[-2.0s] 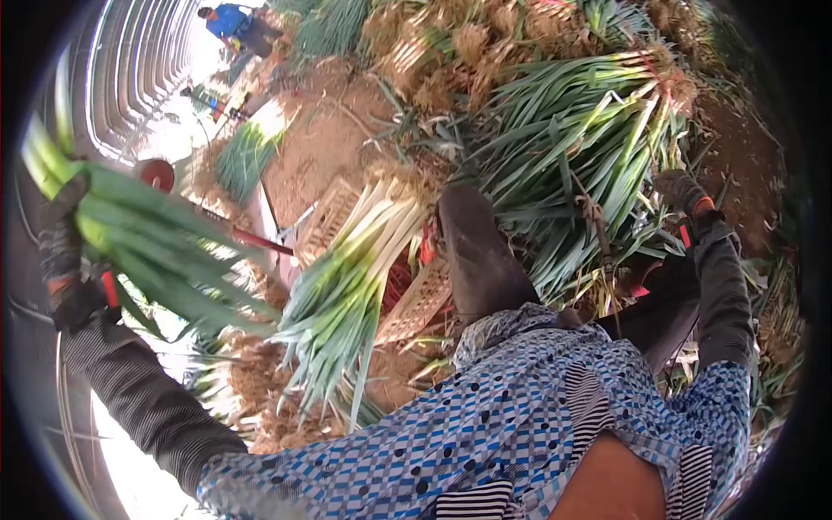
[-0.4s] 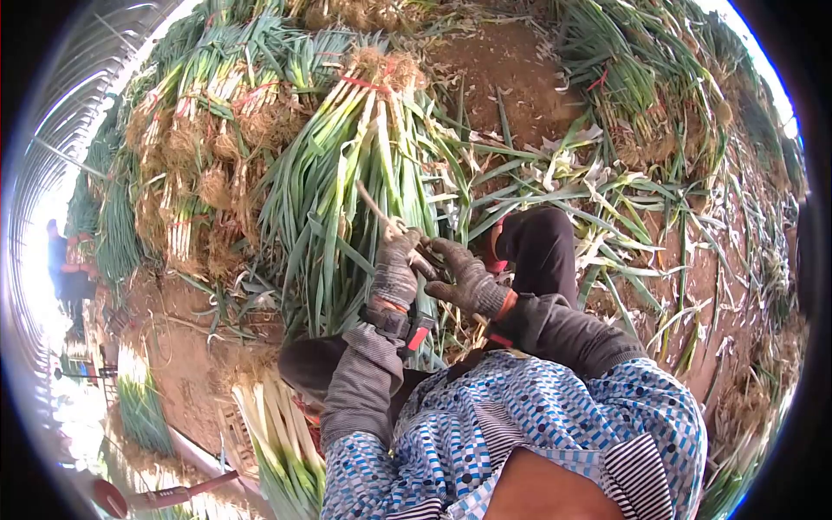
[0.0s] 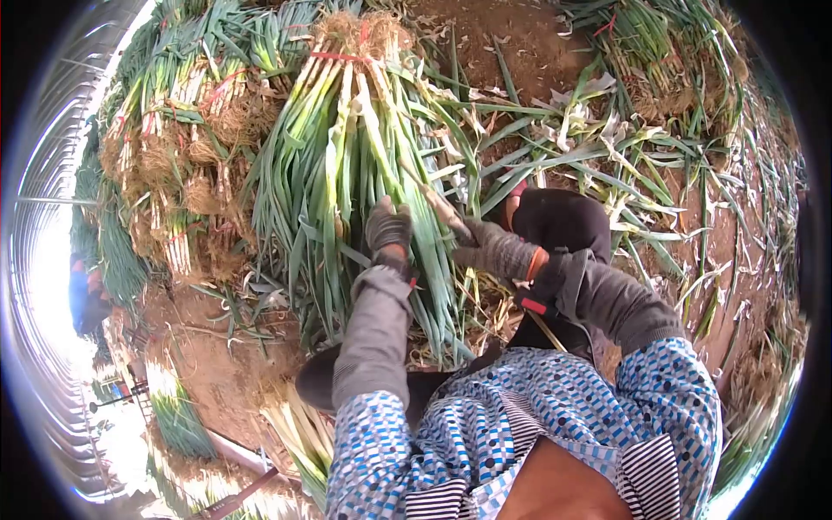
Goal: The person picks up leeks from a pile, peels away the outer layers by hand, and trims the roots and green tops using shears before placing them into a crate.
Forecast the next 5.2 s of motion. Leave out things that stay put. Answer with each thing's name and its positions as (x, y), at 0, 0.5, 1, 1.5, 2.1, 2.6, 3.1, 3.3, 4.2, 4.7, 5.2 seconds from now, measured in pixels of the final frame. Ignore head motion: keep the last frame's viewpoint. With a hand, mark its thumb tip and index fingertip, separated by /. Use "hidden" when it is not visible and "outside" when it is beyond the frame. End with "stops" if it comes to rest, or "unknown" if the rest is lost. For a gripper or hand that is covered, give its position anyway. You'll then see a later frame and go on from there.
air nozzle gun with hose: (449, 216) (436, 204) (416, 250) (385, 175) (380, 187) (429, 146) (500, 113) (492, 127) (395, 190) (394, 205) (400, 217)
leek: (387, 182) (350, 170) (362, 226) (358, 233) (362, 239) (325, 245) (330, 187) (330, 187) hidden hidden hidden
leek: hidden hidden hidden hidden hidden hidden (387, 145) (390, 140) (367, 240) (368, 257) (384, 264)
left hand: (408, 207)/(389, 201) (365, 187)/(355, 191) (366, 232)/(367, 233) (366, 250)/(364, 248) (376, 271)/(377, 262) (345, 265)/(338, 258) (402, 165)/(376, 155) (409, 163)/(386, 157) (371, 301)/(354, 253) (376, 314)/(356, 269) (394, 294)/(384, 270)
right hand: (454, 256)/(459, 233) (444, 242)/(453, 222) (432, 304)/(437, 278) (389, 224)/(404, 205) (388, 234)/(403, 212) (452, 206)/(451, 169) (502, 138)/(503, 141) (500, 137)/(498, 132) (388, 229)/(406, 219) (398, 246)/(414, 229) (389, 250)/(392, 251)

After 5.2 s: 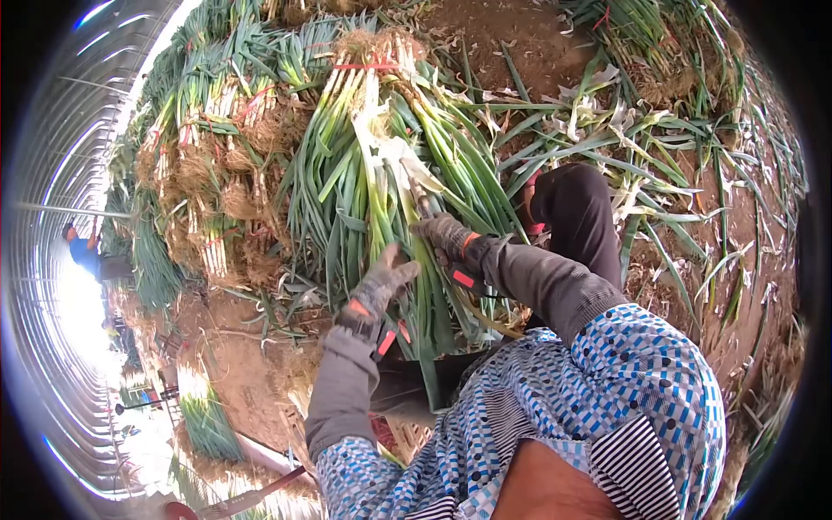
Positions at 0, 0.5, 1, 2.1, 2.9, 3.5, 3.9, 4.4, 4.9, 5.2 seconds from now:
air nozzle gun with hose: (424, 208) (423, 208) (531, 82) (497, 98) (482, 167) (386, 149) (411, 206) (430, 184) (424, 193) (408, 181)
leek: (407, 240) (420, 246) (317, 202) hidden hidden hidden hidden hidden hidden hidden
leek: hidden hidden hidden (408, 165) (359, 185) (371, 187) (369, 202) (400, 219) (399, 203) (396, 205)
left hand: (416, 266)/(408, 248) (433, 259)/(434, 255) (330, 198)/(324, 192) (434, 200)/(434, 195) (385, 197)/(390, 195) (394, 201)/(396, 201) (384, 205)/(386, 196) (386, 209)/(396, 211) (404, 193)/(409, 195) (404, 206)/(405, 200)
right hand: (411, 225)/(415, 229) (427, 236)/(439, 231) (521, 115)/(524, 128) (500, 129)/(499, 137) (476, 192)/(465, 182) (385, 173)/(400, 164) (413, 225)/(429, 213) (426, 207)/(422, 218) (419, 226)/(431, 219) (418, 209)/(429, 198)

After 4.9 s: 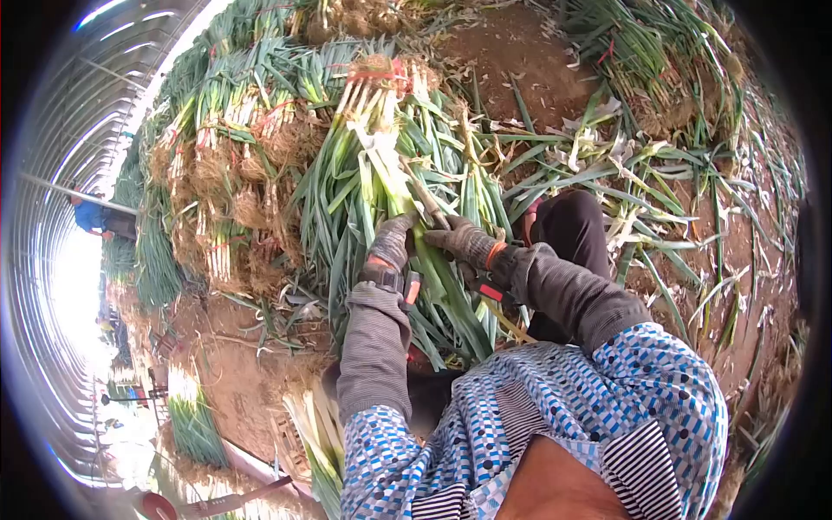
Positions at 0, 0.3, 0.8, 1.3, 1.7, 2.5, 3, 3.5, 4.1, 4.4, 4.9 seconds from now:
air nozzle gun with hose: (432, 211) (417, 198) (551, 110) (557, 111) (561, 119) (519, 127) (461, 224) (391, 203) (414, 255) (410, 249) (388, 208)
leek: (410, 214) (407, 216) (379, 196) (412, 125) (412, 125) hidden hidden hidden hidden hidden hidden
leek: (476, 182) (476, 182) (476, 182) (482, 183) (478, 173) (150, 63) (378, 239) (379, 237) (399, 254) stops
left hand: (413, 210)/(417, 213) (412, 221)/(413, 217) (387, 198)/(380, 191) (488, 190)/(473, 176) (486, 180)/(472, 179) (128, 80)/(159, 65) (363, 224)/(379, 224) (345, 234)/(367, 224) (339, 254)/(367, 234) (341, 257)/(376, 242) (403, 250)/(398, 250)
right hand: (426, 239)/(436, 235) (425, 225)/(436, 216) (544, 118)/(531, 134) (560, 120)/(545, 136) (557, 131)/(548, 147) (519, 147)/(510, 159) (473, 248)/(462, 246) (388, 219)/(396, 220) (411, 264)/(426, 256) (408, 270)/(419, 261) (391, 228)/(408, 222)

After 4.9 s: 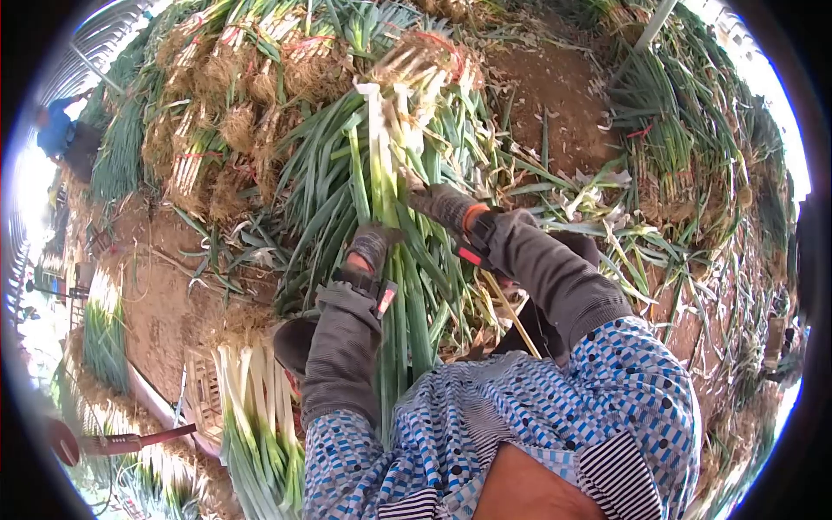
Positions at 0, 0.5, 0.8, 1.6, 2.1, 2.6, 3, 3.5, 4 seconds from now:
air nozzle gun with hose: (412, 183) (431, 246) (418, 219) hidden hidden hidden hidden hidden hidden
leek: hidden hidden hidden hidden (389, 194) (374, 177) (476, 194) (515, 192) (491, 183)
leek: (389, 227) (395, 242) (387, 228) (512, 138) (536, 207) (501, 186) (497, 202) (533, 193) (515, 185)
left hand: (403, 230)/(393, 228) (403, 236)/(386, 234) (403, 233)/(387, 231) (520, 148)/(510, 115) (392, 214)/(395, 212) (390, 182)/(370, 175) (470, 179)/(468, 176) (417, 186)/(399, 180) (433, 188)/(434, 176)
right hand: (410, 204)/(423, 205) (427, 270)/(433, 265) (415, 238)/(421, 232) (509, 204)/(503, 174) (538, 183)/(523, 184) (490, 183)/(480, 186) (488, 192)/(477, 192) (522, 188)/(509, 191) (500, 187)/(482, 186)

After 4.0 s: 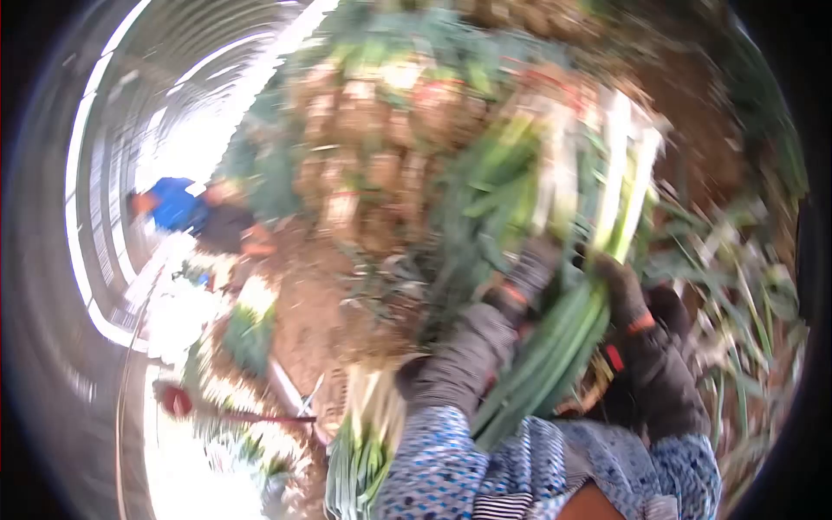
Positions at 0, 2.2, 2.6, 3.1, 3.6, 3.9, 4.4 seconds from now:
leek: (598, 250) (642, 226) (635, 232) (668, 233) (577, 226) (596, 193) (601, 221)
leek: (619, 253) (656, 239) (642, 240) (674, 242) (583, 231) (603, 200) (610, 229)
leek: (546, 240) (611, 198) (623, 220) (648, 218) (561, 213) (582, 182) (588, 210)
leek outer skins: hidden hidden (720, 214) (751, 144) hidden hidden hidden
left hand: (548, 251)/(551, 238) (641, 180)/(630, 182) (673, 233)/(644, 198) (689, 263)/(688, 191) (594, 258)/(604, 195) (612, 231)/(610, 166) (591, 226)/(573, 154)
right hand: (602, 258)/(588, 254) (649, 236)/(641, 232) (610, 278)/(631, 233) unknown

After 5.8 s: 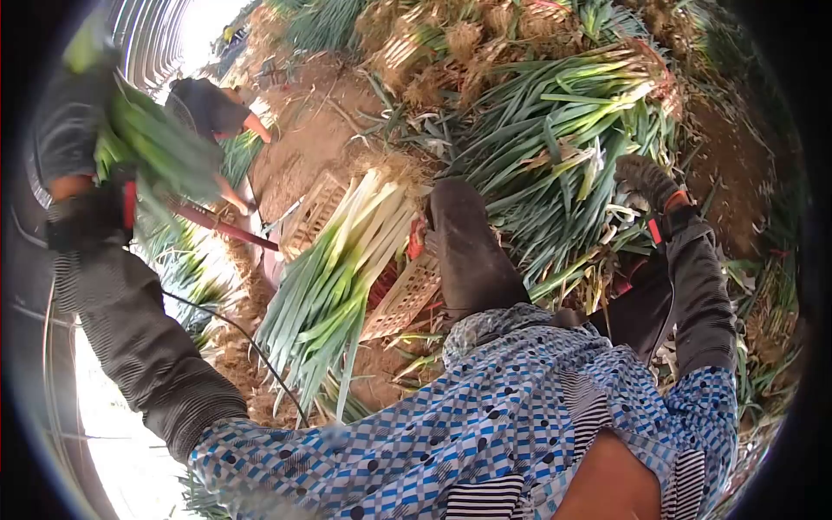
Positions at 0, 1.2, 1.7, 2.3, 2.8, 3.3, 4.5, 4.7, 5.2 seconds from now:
air nozzle gun with hose: hidden hidden (590, 178) (639, 150) (644, 159) (659, 157) (605, 181) (611, 159) (682, 150)
leek: (98, 91) (312, 214) hidden hidden hidden hidden hidden hidden hidden
leek: (104, 97) (312, 214) hidden hidden hidden hidden hidden hidden hidden
leek: (91, 91) (308, 215) hidden hidden hidden hidden hidden hidden hidden
leek: hidden hidden hidden (589, 123) (602, 125) (608, 88) (579, 157) (577, 160) (610, 139)
left hand: (129, 62)/(115, 51) (372, 159)/(359, 146) (587, 153)/(597, 158) (585, 141)/(582, 139) (596, 137)/(588, 126) (607, 99)/(602, 103) (580, 172)/(573, 170) (579, 175)/(573, 177) (608, 151)/(607, 147)
right hand: (620, 166)/(617, 164) (655, 240)/(652, 238) (608, 235)/(611, 217) (626, 155)/(632, 157) (635, 166)/(637, 175) (645, 157)/(643, 167) (590, 190)/(599, 199) (598, 168)/(607, 178) (670, 150)/(662, 163)

